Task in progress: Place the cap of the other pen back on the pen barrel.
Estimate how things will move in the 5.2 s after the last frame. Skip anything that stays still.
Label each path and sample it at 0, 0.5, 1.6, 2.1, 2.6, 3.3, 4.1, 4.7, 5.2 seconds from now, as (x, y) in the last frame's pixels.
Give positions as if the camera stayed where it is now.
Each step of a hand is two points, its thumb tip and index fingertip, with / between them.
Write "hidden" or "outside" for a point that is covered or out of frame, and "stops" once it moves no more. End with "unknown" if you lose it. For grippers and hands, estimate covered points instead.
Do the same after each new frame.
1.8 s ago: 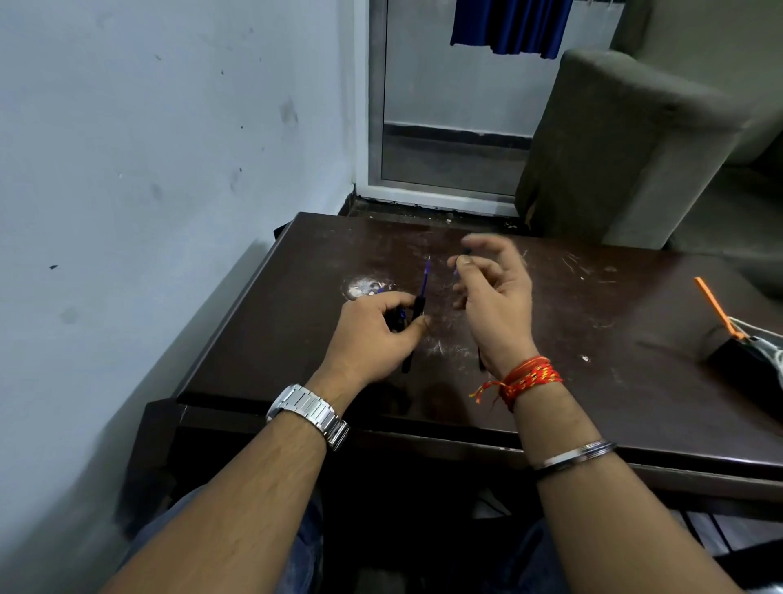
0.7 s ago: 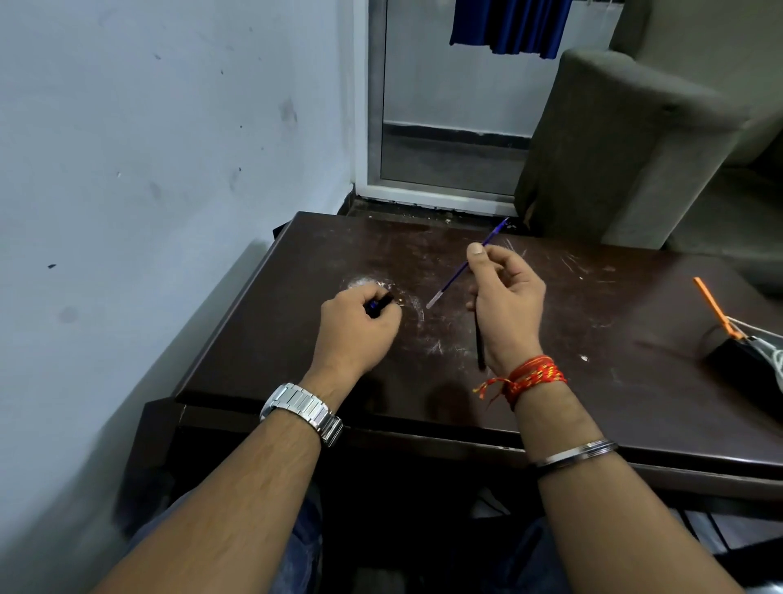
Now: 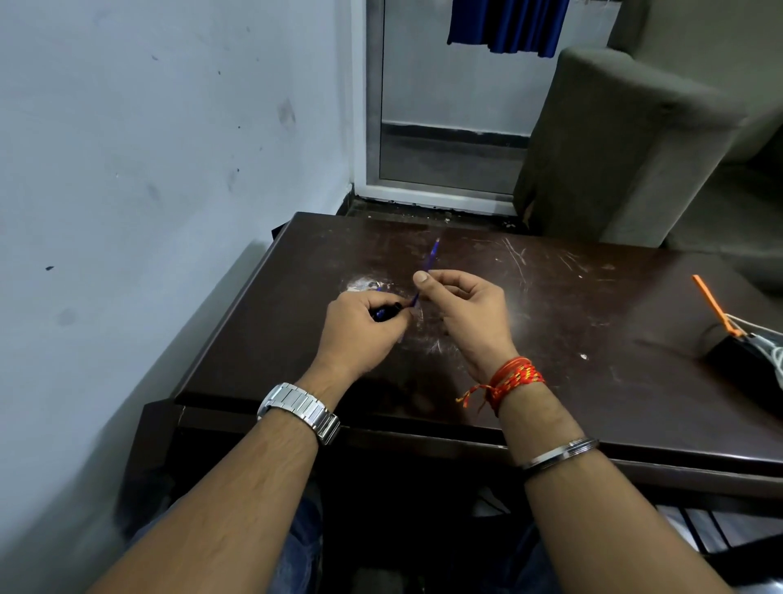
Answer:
black pen barrel: (395, 309) (342, 317) (349, 305) (398, 301) (404, 323) (404, 326) (413, 330) stops
black pen cap with blue clip: (380, 314) hidden hidden (379, 311) (380, 313) (383, 315) (392, 319) stops
blue ink refill: (423, 274) (374, 311) (374, 311) hidden hidden hidden hidden hidden hidden
blue ink refill: hidden hidden (496, 337) (492, 320) (494, 320) (507, 321) (488, 252) (458, 255) (433, 278)
black pen grip with blue tip: hidden hidden hidden hidden hidden hidden (509, 254) (476, 257) (469, 260)
left hand: (415, 308)/(417, 307) (336, 327)/(342, 330) (359, 313)/(363, 326) (412, 309)/(401, 292) (427, 316)/(413, 296) (426, 322)/(415, 300) (436, 327)/(426, 300) (439, 334)/(434, 305) (440, 330)/(433, 302)
right hand: (418, 273)/(420, 278) (435, 275)/(435, 278) (501, 301)/(476, 290) (492, 334)/(504, 335) (500, 336)/(513, 334) (485, 343)/(510, 333) (474, 263)/(486, 260) (442, 273)/(451, 270) (438, 277)/(442, 278)

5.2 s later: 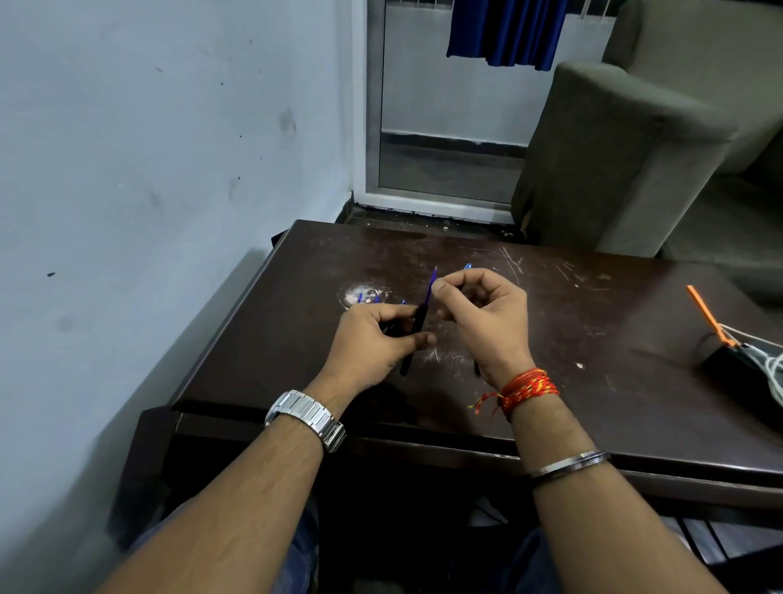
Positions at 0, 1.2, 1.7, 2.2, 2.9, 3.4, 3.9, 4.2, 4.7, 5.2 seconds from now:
black pen grip with blue tip: (466, 269) (468, 255) (454, 262) (447, 270) (432, 286) stops
right hand: (435, 286)/(440, 287) (455, 264)/(475, 238) (442, 269)/(456, 241) (441, 280)/(446, 249) (423, 292)/(431, 269) (420, 288)/(429, 273) (419, 288)/(424, 278) (415, 291)/(420, 279) (411, 291)/(425, 282) (411, 286)/(427, 283)

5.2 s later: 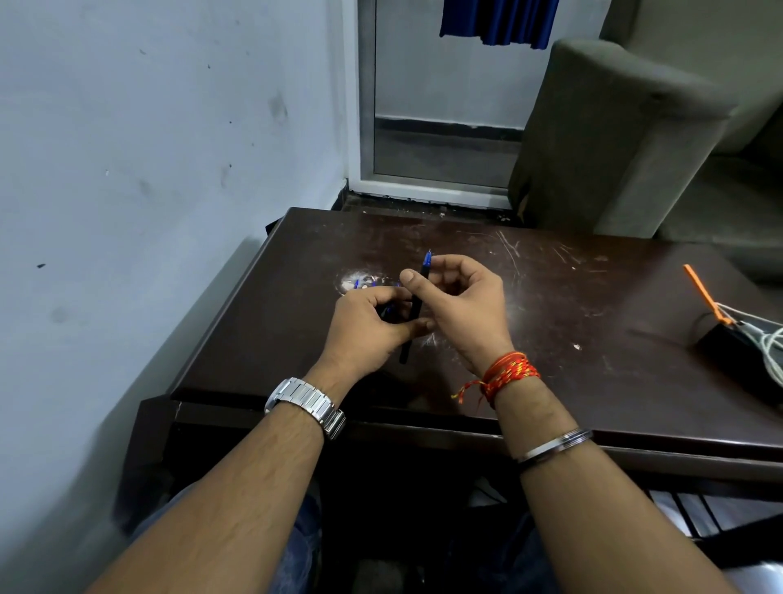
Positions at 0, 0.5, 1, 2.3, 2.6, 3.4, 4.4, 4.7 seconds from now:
black pen barrel: (410, 328) (412, 329) (412, 329) (415, 331) (415, 330) (453, 316) (424, 345) (426, 344)
black pen cap with blue clip: (388, 312) (390, 311) (390, 312) (391, 316) (391, 313) (376, 274) (382, 264) (391, 273)
black pen grip with blue tip: (426, 266) (427, 266) (424, 268) (431, 268) (429, 267) (445, 258) (399, 302) hidden
left hand: (436, 322)/(423, 299) (437, 323)/(425, 297) (436, 325)/(425, 298) (426, 314)/(425, 302) (426, 314)/(424, 302) (393, 278)/(402, 253) (398, 269)/(391, 265) (407, 276)/(399, 273)
right hand: (407, 270)/(423, 267) (416, 266)/(421, 260) (415, 267)/(416, 261) (423, 261)/(420, 267) (423, 260)/(415, 268) (438, 255)/(429, 267) (392, 312)/(389, 307) (397, 309)/(390, 301)

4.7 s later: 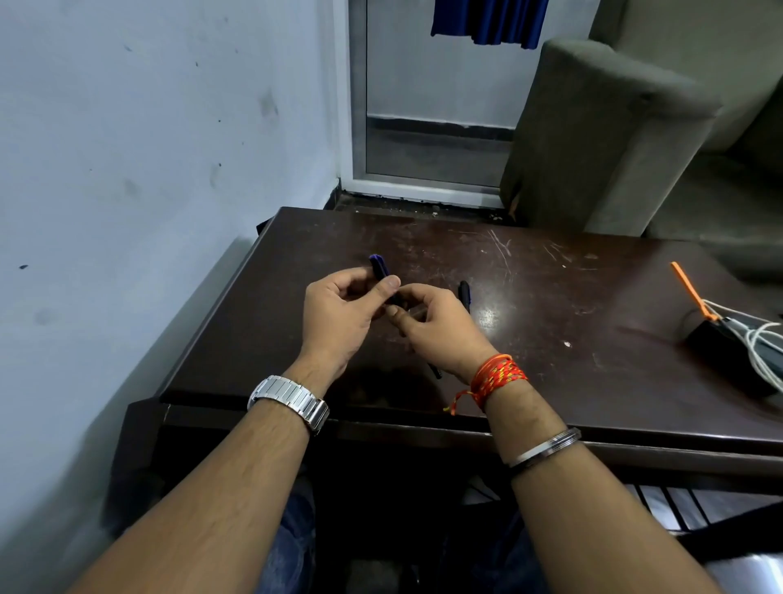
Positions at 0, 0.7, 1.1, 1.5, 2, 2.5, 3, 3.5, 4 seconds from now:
black pen barrel: (417, 343) (427, 333) (425, 329) (426, 330) (427, 313) (411, 307) (492, 312) (490, 323) (489, 322)
black pen cap with blue clip: (382, 272) (420, 280) (431, 275) (430, 274) (429, 249) (412, 244) (474, 289) (486, 298) (487, 296)
left hand: (397, 275)/(390, 272) (421, 302)/(413, 264) (432, 320)/(427, 282) (432, 327)/(429, 294) (425, 332)/(428, 304) (412, 323)/(397, 284) (393, 305)/(377, 288) (368, 309)/(359, 298) (359, 319)/(349, 305)
right hand: (388, 308)/(381, 300) (423, 250)/(393, 289) (426, 250)/(415, 278) (428, 246)/(406, 268) (424, 269)/(412, 258) (399, 298)/(402, 302) (493, 317)/(490, 317) (491, 324)/(499, 322) (487, 325)/(503, 322)

